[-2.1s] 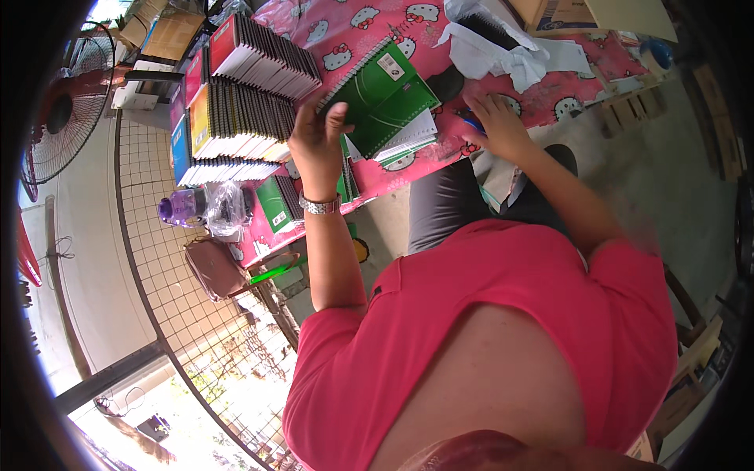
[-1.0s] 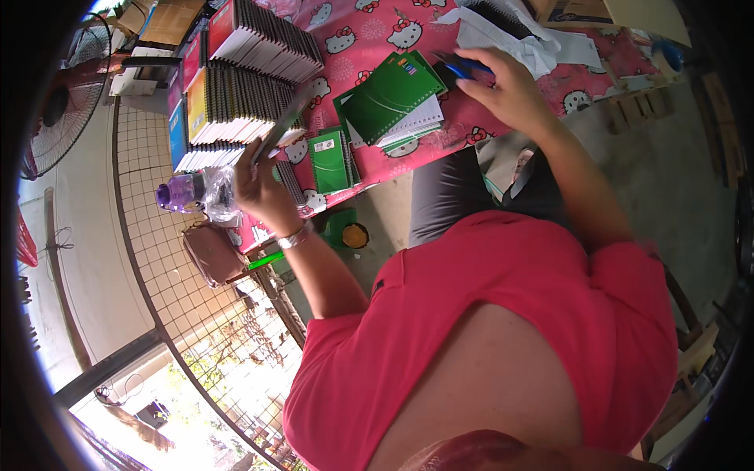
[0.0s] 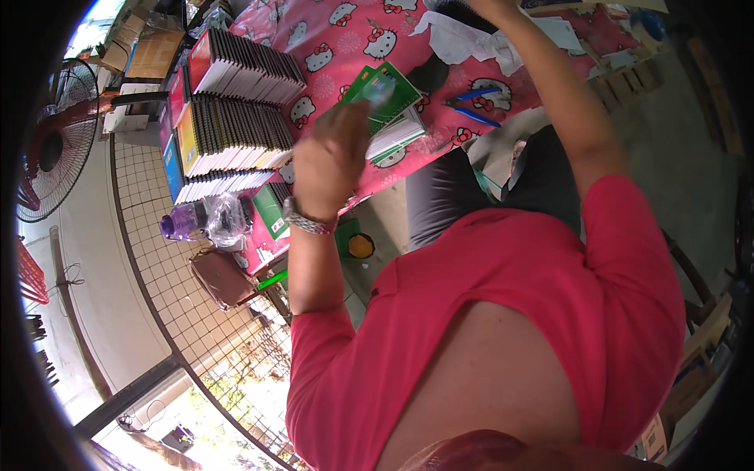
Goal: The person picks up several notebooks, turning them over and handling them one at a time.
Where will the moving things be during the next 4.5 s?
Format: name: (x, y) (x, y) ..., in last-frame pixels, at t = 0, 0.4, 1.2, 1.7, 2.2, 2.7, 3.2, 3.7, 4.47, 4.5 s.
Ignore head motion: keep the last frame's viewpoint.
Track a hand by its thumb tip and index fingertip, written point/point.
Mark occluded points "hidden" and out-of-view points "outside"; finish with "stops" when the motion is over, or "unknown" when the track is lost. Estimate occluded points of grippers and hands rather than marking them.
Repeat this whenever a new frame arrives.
green spiral notebook: (375, 97) (374, 100) (374, 110) (372, 116) (359, 111) (366, 116) (364, 116) (361, 116) (362, 102) (364, 102)
blue-handled pliers: (472, 105) (472, 105) (472, 105) (472, 105) (472, 105) (472, 105) (472, 105) (472, 105) (460, 99) (446, 104)
dark rubber pad: (429, 74) hidden hidden hidden (383, 34) (372, 57) (349, 81) (329, 75) (424, 78) (424, 78)
black spiral coil: hidden hidden (405, 95) (410, 99) (399, 95) (383, 92) (359, 91) (351, 95) (347, 73) (348, 72)
left hand: (360, 125)/(364, 107) (354, 87)/(350, 71) (372, 103)/(362, 88) (379, 110)/(366, 95) (374, 109)/(344, 100) (368, 103)/(337, 97) (340, 108)/(323, 100) (337, 110)/(320, 103) (319, 110)/(314, 106) (321, 111)/(315, 107)
right hand: outside (395, 79)/(382, 58) (399, 94)/(373, 78) (383, 73)/(361, 63) (392, 41)/(367, 32) (381, 73)/(347, 70) (361, 76)/(333, 79) (336, 60)/(307, 73) (456, 111)/(454, 78) (442, 116)/(436, 79)

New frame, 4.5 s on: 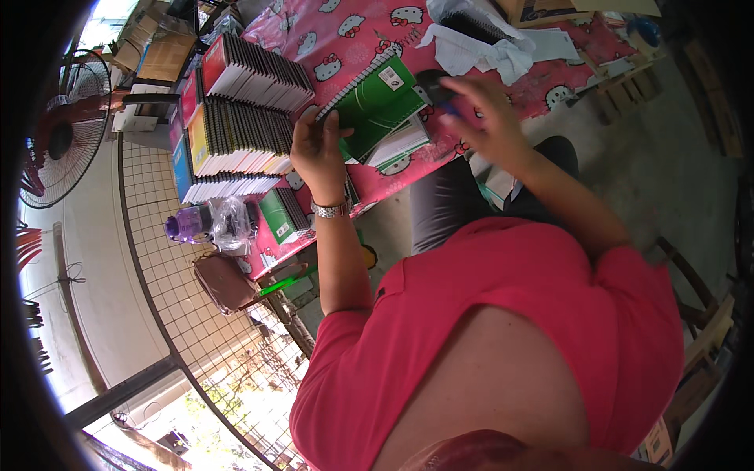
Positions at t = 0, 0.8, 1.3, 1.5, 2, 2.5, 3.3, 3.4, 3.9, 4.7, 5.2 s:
green spiral notebook: (373, 106) (301, 156) (337, 196) stops
green spiral notebook: hidden (376, 116) (379, 104) (384, 101) (380, 115) (375, 118) stops
blue-handled pliers: (452, 108) (453, 83) (484, 120) stops
black spiral coil: (359, 78) (281, 158) hidden hidden hidden hidden hidden hidden hidden hidden hidden
left hand: (332, 113)/(326, 110) (295, 185)/(291, 185) (396, 129)/(383, 111) (393, 123)/(389, 107) (358, 97)/(357, 60) (374, 124)/(385, 84) (375, 129)/(391, 92) (373, 128)/(389, 91) (375, 129)/(387, 97) stops
right hand: (448, 123)/(443, 87) (447, 99)/(446, 77) (445, 85)/(443, 73) (439, 87)/(430, 76) (397, 90)/(367, 68) (401, 78)/(365, 65) (393, 83)/(384, 76) (391, 84)/(380, 75) (402, 95)/(374, 84) stops

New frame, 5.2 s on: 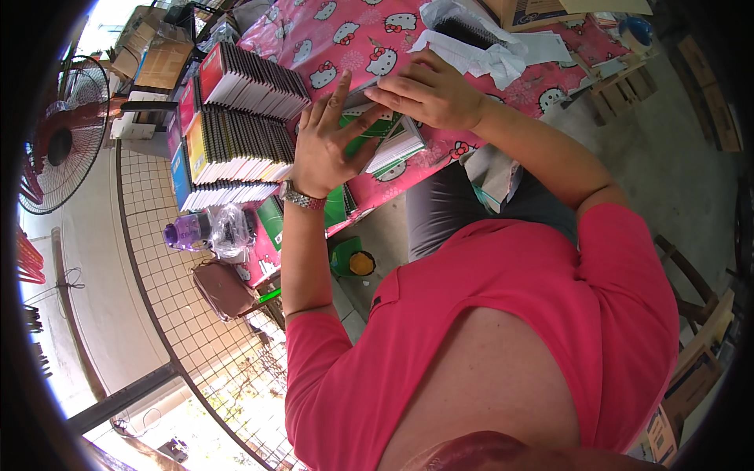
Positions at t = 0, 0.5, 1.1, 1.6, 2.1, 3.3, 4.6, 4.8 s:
left hand: (372, 137)/(386, 107) (373, 137)/(387, 106) (374, 136)/(384, 107) (372, 136)/(381, 108) (372, 135)/(385, 106) (373, 106)/(352, 76) (360, 111)/(354, 97) (361, 110)/(355, 98)
right hand: (397, 103)/(370, 91) (394, 99)/(372, 88) (387, 98)/(375, 89) (391, 101)/(375, 92) (391, 99)/(372, 90) (560, 32)/(561, 28) (389, 82)/(373, 78) (393, 86)/(375, 84)

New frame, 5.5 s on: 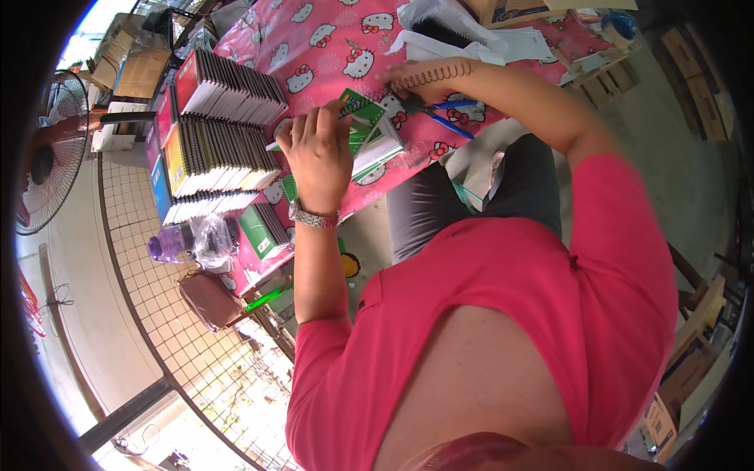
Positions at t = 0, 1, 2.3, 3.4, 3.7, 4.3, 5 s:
green spiral notebook: (352, 125) (342, 132) (341, 141) (329, 122) (326, 112) (304, 117) (311, 194)
blue-handled pliers: (448, 114) (448, 114) (448, 114) (371, 142) (327, 153) (341, 179) (442, 126)
dark rubber pad: (410, 101) (361, 81) (328, 101) (387, 96) stops
black spiral coil: (426, 77) (426, 88) (342, 113) (317, 94) (327, 95) (309, 104) hidden
left hand: (350, 117)/(339, 106) (360, 120)/(330, 112) (330, 127)/(310, 117) (306, 123)/(295, 119) (307, 129)/(297, 125) (288, 154)/(284, 139) (294, 166)/(281, 151)
right hand: (416, 94)/(395, 86) (378, 82)/(339, 87) (343, 98)/(309, 100) (385, 158)/(369, 111) (348, 167)/(323, 129) (341, 182)/(325, 163) (443, 41)/(443, 31)

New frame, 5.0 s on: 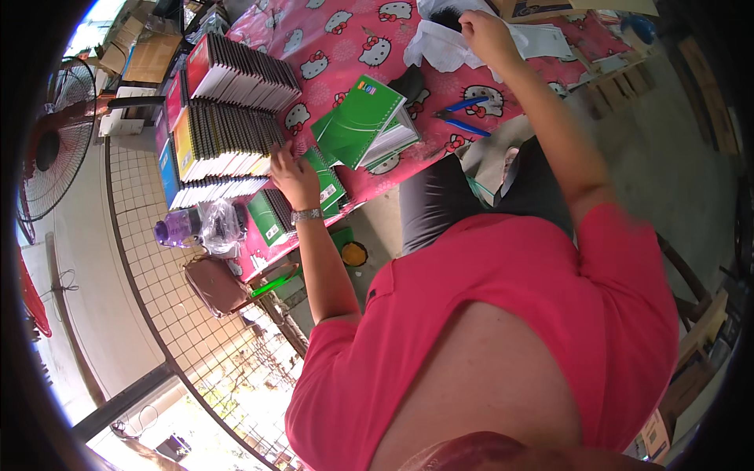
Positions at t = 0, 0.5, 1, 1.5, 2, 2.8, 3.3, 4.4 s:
green spiral notebook: (323, 183) (304, 186) stops
dark rubber pad: (408, 85) (408, 85) (408, 85) hidden hidden (373, 80) (369, 84) (413, 85)
black spiral coil: hidden hidden hidden (393, 95) (382, 105) (397, 104) (366, 103) (340, 87)
left hand: (306, 154)/(294, 139) (329, 137)/(339, 118) (376, 102)/(340, 108) (378, 107)/(352, 106) (371, 120)/(362, 103) (362, 122)/(342, 114) (356, 116)/(330, 109) (321, 113)/(317, 110)
right hand: (460, 34)/(461, 25) (455, 30)/(450, 28) (400, 60)/(386, 50) (387, 98)/(369, 96) (384, 109)/(365, 94) (379, 83)/(345, 80) (383, 85)/(350, 82) (414, 94)/(412, 72)

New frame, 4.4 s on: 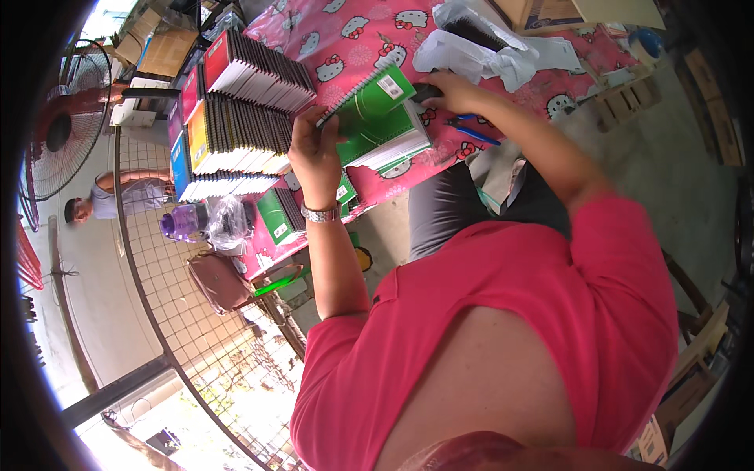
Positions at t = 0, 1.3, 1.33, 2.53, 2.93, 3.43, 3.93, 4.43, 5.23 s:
green spiral notebook: (370, 111) (339, 108) (330, 116) (314, 175) stops
blue-handled pliers: (471, 126) (359, 156) (377, 150) (474, 123) stops
dark rubber pad: (426, 91) (427, 92) (427, 92) (427, 92) (427, 92) (421, 92) (416, 92) (413, 92) (392, 74)
black spiral coil: (357, 88) (333, 104) (318, 113) hidden hidden hidden hidden hidden hidden
black spiral coil: hidden hidden hidden hidden hidden (394, 89) (412, 85) (455, 66) (399, 102)
left hand: (336, 114)/(332, 110) (318, 149)/(311, 139) (311, 153)/(304, 144) (365, 116)/(358, 102) (388, 101)/(366, 105) (377, 108)/(366, 98) (391, 106)/(377, 91) (386, 113)/(380, 100) (383, 116)/(358, 105)
right hand: (427, 100)/(426, 78) (371, 163)/(363, 135) (375, 162)/(366, 131) (465, 27)/(460, 21) (473, 19)/(474, 20) (396, 85)/(386, 81) (403, 91)/(378, 74) (423, 113)/(414, 94) (401, 64)/(399, 69)

